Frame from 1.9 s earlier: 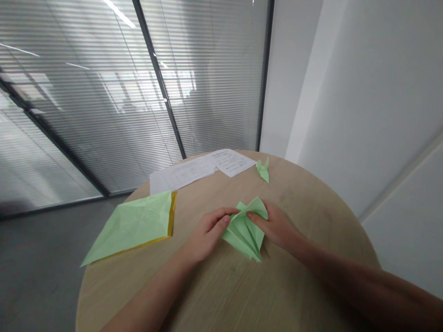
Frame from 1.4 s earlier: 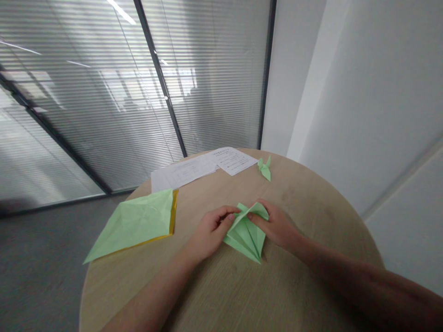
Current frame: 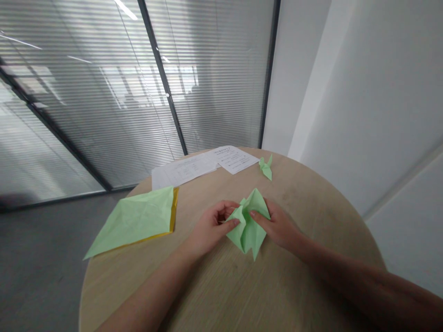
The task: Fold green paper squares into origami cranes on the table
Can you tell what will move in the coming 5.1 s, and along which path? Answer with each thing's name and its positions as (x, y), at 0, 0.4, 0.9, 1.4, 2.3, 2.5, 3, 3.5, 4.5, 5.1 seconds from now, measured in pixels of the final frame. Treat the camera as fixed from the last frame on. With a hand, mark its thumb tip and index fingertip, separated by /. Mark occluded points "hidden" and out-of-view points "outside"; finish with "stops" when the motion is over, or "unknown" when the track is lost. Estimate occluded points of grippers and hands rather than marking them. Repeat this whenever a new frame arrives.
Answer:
partly folded green origami paper: (248, 224) (249, 220) (244, 230) (239, 237) (241, 234) (240, 238) (246, 225) (244, 233) (242, 228) (237, 221)
left hand: (242, 221)/(240, 210) (235, 211)/(241, 208) (233, 220)/(238, 215) (230, 213)/(232, 217) (225, 218)/(231, 209) (231, 210)/(232, 214) (222, 203)/(229, 200) (234, 212)/(237, 203) (231, 210)/(232, 199) (222, 206)/(221, 206)
right hand: (251, 213)/(249, 209) (254, 206)/(250, 208) (248, 214)/(241, 213) (246, 226)/(243, 228) (246, 219)/(247, 228) (245, 221)/(248, 232) (253, 207)/(252, 220) (248, 214)/(240, 217) (254, 210)/(242, 209) (247, 214)/(238, 204)

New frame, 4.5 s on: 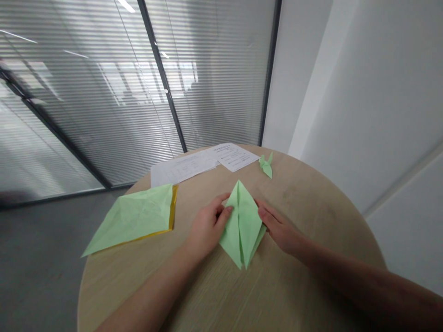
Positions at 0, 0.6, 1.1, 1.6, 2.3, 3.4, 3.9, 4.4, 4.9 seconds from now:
partly folded green origami paper: (242, 225) (237, 218) (241, 220) (244, 225) (241, 236) (237, 241) (241, 249) stops
left hand: (231, 207)/(232, 196) (222, 203)/(221, 203) (233, 216)/(239, 203) (237, 213)/(238, 196) (235, 208)/(233, 211) (228, 201)/(226, 192) (224, 205)/(227, 205) (227, 201)/(229, 199) (220, 195)/(225, 200)
right hand: (255, 207)/(242, 206) (247, 211)/(238, 201) (248, 209)/(240, 208) (245, 213)/(241, 212) (242, 224)/(238, 221) (238, 230)/(237, 228) (241, 233)/(241, 236) stops

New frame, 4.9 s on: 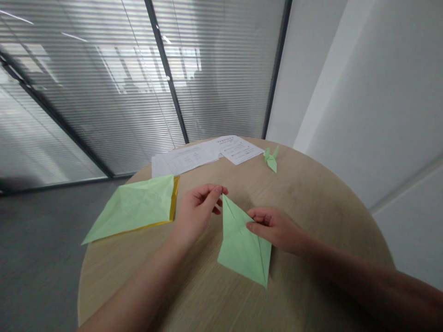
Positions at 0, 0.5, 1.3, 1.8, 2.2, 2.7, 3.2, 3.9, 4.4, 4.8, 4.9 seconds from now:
partly folded green origami paper: (243, 243) (245, 216) (240, 212) (239, 207) (232, 202) (227, 200) (242, 216) (241, 202) (236, 196) (234, 198) (233, 200)
left hand: (222, 188)/(227, 193) (240, 209)/(237, 223) (239, 204)/(239, 213) (238, 200)/(237, 210) (231, 195)/(232, 204) (224, 191)/(225, 199) (241, 208)/(241, 206) (242, 205)/(241, 212) (243, 214)/(247, 204) (237, 199)/(241, 199) (234, 197)/(237, 198)
right hand: (245, 227)/(243, 230) (248, 208)/(247, 213) (242, 221)/(247, 221) (240, 222)/(243, 223) (243, 230)/(246, 231) (250, 230)/(241, 220) (262, 191)/(250, 208) (252, 211)/(251, 211) (247, 218)/(238, 204) (243, 227)/(237, 210) (257, 210)/(252, 197)

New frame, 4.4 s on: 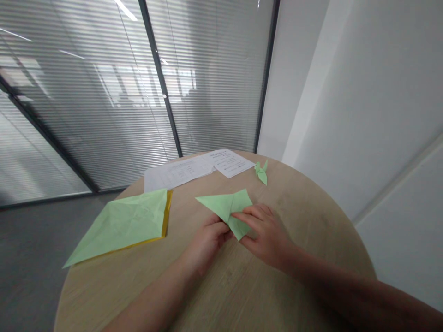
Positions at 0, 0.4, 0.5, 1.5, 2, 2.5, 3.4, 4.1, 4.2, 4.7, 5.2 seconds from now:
partly folded green origami paper: (230, 209) (227, 212) (227, 213) (234, 223) (234, 232) (234, 228) (239, 220) (229, 218) (229, 217) (235, 223) (238, 226)
left hand: (236, 227)/(240, 216) (231, 212)/(234, 212) (228, 210)/(230, 211) (233, 212)/(234, 223) (215, 201)/(216, 206) (206, 195)/(209, 196) (218, 202)/(223, 206) (227, 213)/(230, 216) (228, 214)/(231, 216) (238, 220)/(240, 224) (244, 225)/(244, 221)
right hand: (241, 231)/(232, 218) (237, 240)/(231, 223) (249, 223)/(245, 210) (237, 230)/(240, 234) (237, 237)/(240, 240) (239, 233)/(240, 235) (242, 224)/(241, 222) (256, 209)/(251, 213) (252, 217)/(250, 215) (244, 223)/(252, 217) (243, 217)/(253, 223)

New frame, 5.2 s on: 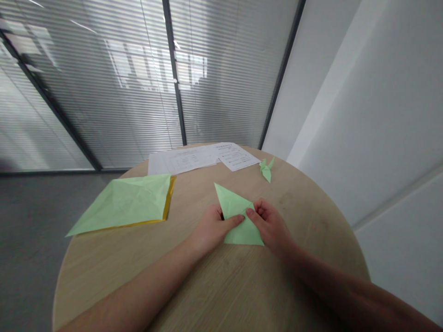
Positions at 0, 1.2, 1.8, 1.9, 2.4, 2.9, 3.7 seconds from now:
partly folded green origami paper: (239, 218) (222, 202) (227, 206) (225, 204) (222, 201) (236, 223) (245, 216)
left hand: (245, 217)/(245, 214) (227, 199)/(228, 205) (233, 205)/(233, 211) (232, 204)/(232, 210) (226, 199)/(228, 201) (241, 219)/(241, 225) (229, 215)/(239, 221)
right hand: (245, 210)/(254, 217) (241, 217)/(246, 225) (238, 219)/(244, 229) (238, 222)/(241, 228) (240, 235)/(232, 211) (242, 217)/(237, 218) (246, 211)/(241, 208)

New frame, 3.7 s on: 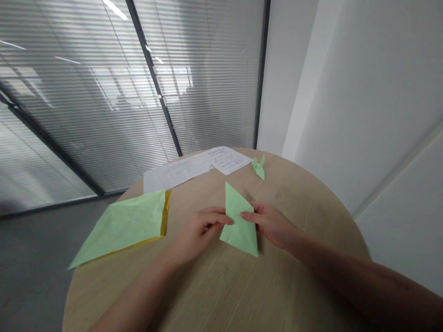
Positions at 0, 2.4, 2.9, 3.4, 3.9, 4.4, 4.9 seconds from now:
partly folded green origami paper: (239, 220) (244, 209) (248, 204) (243, 211) (239, 218) (238, 219) (234, 216)
left hand: (223, 222)/(233, 226) (239, 225)/(234, 239) (238, 244)/(235, 249) (229, 215)/(228, 221) (229, 214)/(227, 222) (230, 218)/(233, 209) (229, 216)/(228, 205)
right hand: (239, 215)/(235, 213) (242, 209)/(240, 212) (245, 204)/(244, 205) (241, 211)/(240, 215) (235, 219)/(234, 222) (236, 221)/(235, 225) (238, 215)/(234, 197)

